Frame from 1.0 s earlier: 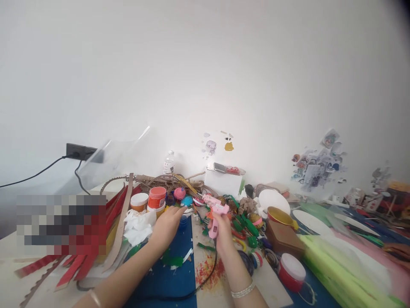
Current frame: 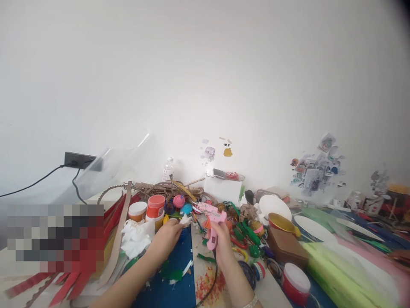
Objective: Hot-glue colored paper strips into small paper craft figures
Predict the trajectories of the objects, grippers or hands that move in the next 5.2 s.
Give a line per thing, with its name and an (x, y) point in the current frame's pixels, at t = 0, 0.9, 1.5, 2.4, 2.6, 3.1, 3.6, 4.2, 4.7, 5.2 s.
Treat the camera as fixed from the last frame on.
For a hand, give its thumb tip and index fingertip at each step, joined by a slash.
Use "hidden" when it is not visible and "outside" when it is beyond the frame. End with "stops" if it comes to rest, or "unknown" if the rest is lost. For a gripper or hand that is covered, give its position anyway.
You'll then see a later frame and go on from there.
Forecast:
pink hot glue gun: (213, 218) (215, 220) (213, 220) (195, 235) (192, 238) (192, 242) stops
dark blue paper ball: hidden (181, 235) (181, 235) (183, 214) (182, 214) (192, 227) (178, 220) hidden hidden hidden
long green paper strip: hidden hidden hidden hidden hidden hidden hidden (209, 227) (199, 224) (187, 222)
left hand: (182, 225)/(185, 228) (177, 222)/(182, 221) (174, 225)/(180, 226) (184, 214)/(184, 209) (183, 214)/(187, 207) (194, 227)/(196, 223) (184, 218)/(183, 216) (184, 226)/(184, 218) (189, 228)/(189, 228) (185, 215)/(188, 214)

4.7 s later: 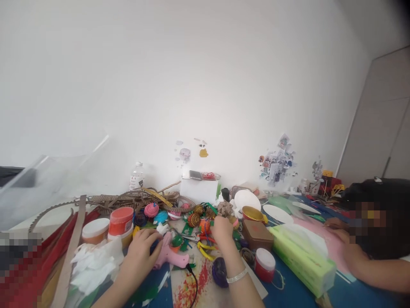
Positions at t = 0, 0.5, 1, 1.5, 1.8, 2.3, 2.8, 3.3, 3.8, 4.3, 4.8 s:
long green paper strip: (175, 234) (161, 234) (169, 234) (173, 228) (173, 224) (162, 230) (159, 237) (173, 236) (165, 241) (161, 243) (165, 241)
left hand: (164, 240)/(164, 240) (158, 228)/(163, 225) (167, 234)/(166, 236) (153, 225)/(151, 227) (144, 221)/(141, 221) (153, 224)/(152, 222) (145, 222)/(141, 218) (162, 237)/(162, 234) (157, 230)/(150, 240) (160, 236)/(156, 243) (159, 242)/(165, 240)

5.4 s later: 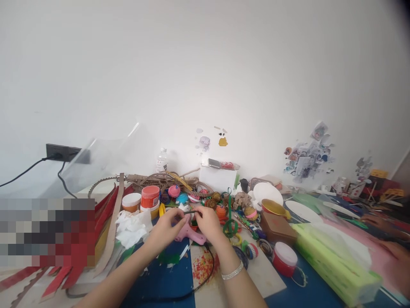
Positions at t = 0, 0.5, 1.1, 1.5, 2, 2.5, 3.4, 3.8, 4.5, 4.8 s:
long green paper strip: (190, 212) (179, 205) (150, 204) (149, 221) (178, 241) (185, 215) (185, 204) (190, 202) (187, 209) (188, 213)
left hand: (184, 218)/(185, 218) (159, 197)/(155, 198) (100, 189)/(92, 189) (131, 189)/(128, 188) (186, 218)/(183, 225) (185, 216)/(182, 219) (171, 205)/(169, 211) (170, 209)/(169, 215) (188, 214)/(187, 219) (178, 212)/(177, 217)
right hand: (197, 213)/(190, 213) (197, 210)/(196, 213) (196, 215)/(193, 216) (195, 214)/(190, 210) (190, 217)/(185, 213) (196, 211)/(189, 211) (195, 211)/(197, 204) (199, 207)/(197, 207) (192, 214)/(188, 212) (190, 218)/(189, 208)

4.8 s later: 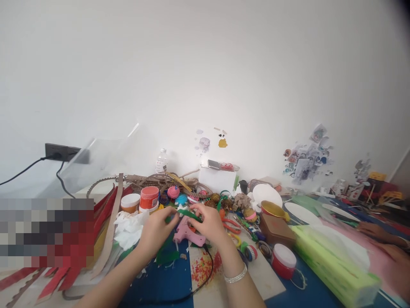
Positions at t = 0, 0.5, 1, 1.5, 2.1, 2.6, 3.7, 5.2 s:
long green paper strip: (188, 214) (192, 204) (191, 214) (185, 210) (182, 201) (166, 196) (191, 196) (178, 204)
left hand: (178, 213)/(177, 218) (166, 208)/(163, 214) (188, 220)/(190, 212) (179, 214)/(177, 217) (177, 214)/(178, 209) (176, 213)/(175, 216) (167, 204)/(164, 206) (178, 219)/(183, 217)
right hand: (190, 219)/(188, 209) (217, 206)/(209, 200) (201, 214)/(191, 204) (197, 212)/(190, 205) (206, 203)/(203, 204) (198, 210)/(191, 208) (220, 197)/(216, 192) (194, 207)/(191, 207)

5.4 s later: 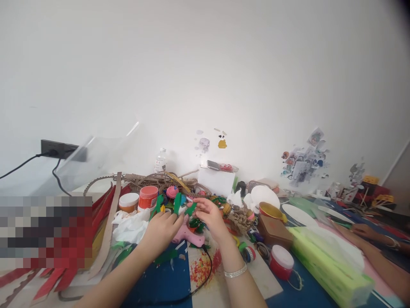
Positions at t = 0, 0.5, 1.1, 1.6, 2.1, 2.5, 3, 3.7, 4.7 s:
long green paper strip: (178, 204) (182, 204) (171, 200) (177, 198) (185, 199) (182, 209) (181, 206) (173, 206) (204, 200)
left hand: (180, 219)/(183, 218) (173, 218)/(180, 214) (178, 213)/(177, 220) (173, 205)/(173, 207) (179, 209)/(177, 201) (181, 209)/(176, 229) (180, 219)/(175, 225) (173, 215)/(170, 221) (170, 212)/(167, 218)
right hand: (195, 211)/(193, 203) (208, 201)/(204, 193) (186, 221)/(182, 206) (193, 212)/(188, 208) (196, 206)/(199, 220) (189, 212)/(188, 219) (191, 210)/(187, 204) (241, 197)/(227, 190) (250, 194)/(249, 186)

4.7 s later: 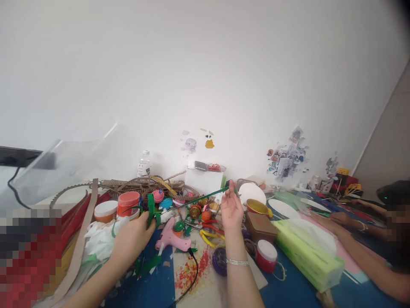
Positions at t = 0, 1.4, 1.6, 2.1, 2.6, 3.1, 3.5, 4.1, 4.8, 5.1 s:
long green paper strip: (189, 203) (178, 220) (183, 215) (164, 228) (176, 216) (179, 218) (181, 214) (173, 215) (164, 226) (159, 216)
left hand: (153, 218)/(150, 225) (175, 228)/(175, 232) (169, 222)/(170, 215) (163, 214)/(161, 217) (160, 212)/(161, 216) (164, 227)/(163, 230) (166, 222)/(166, 217) (169, 218)/(168, 228) (168, 213)/(166, 232) (167, 215)/(157, 226)
right hand: (235, 193)/(234, 186) (186, 203)/(190, 212) (215, 194)/(211, 196) (171, 231)/(168, 231) (192, 208)/(188, 209) (193, 223)/(189, 216) (190, 211)/(181, 204) (175, 216)/(170, 212) (175, 215)/(167, 212) (183, 211)/(178, 211)

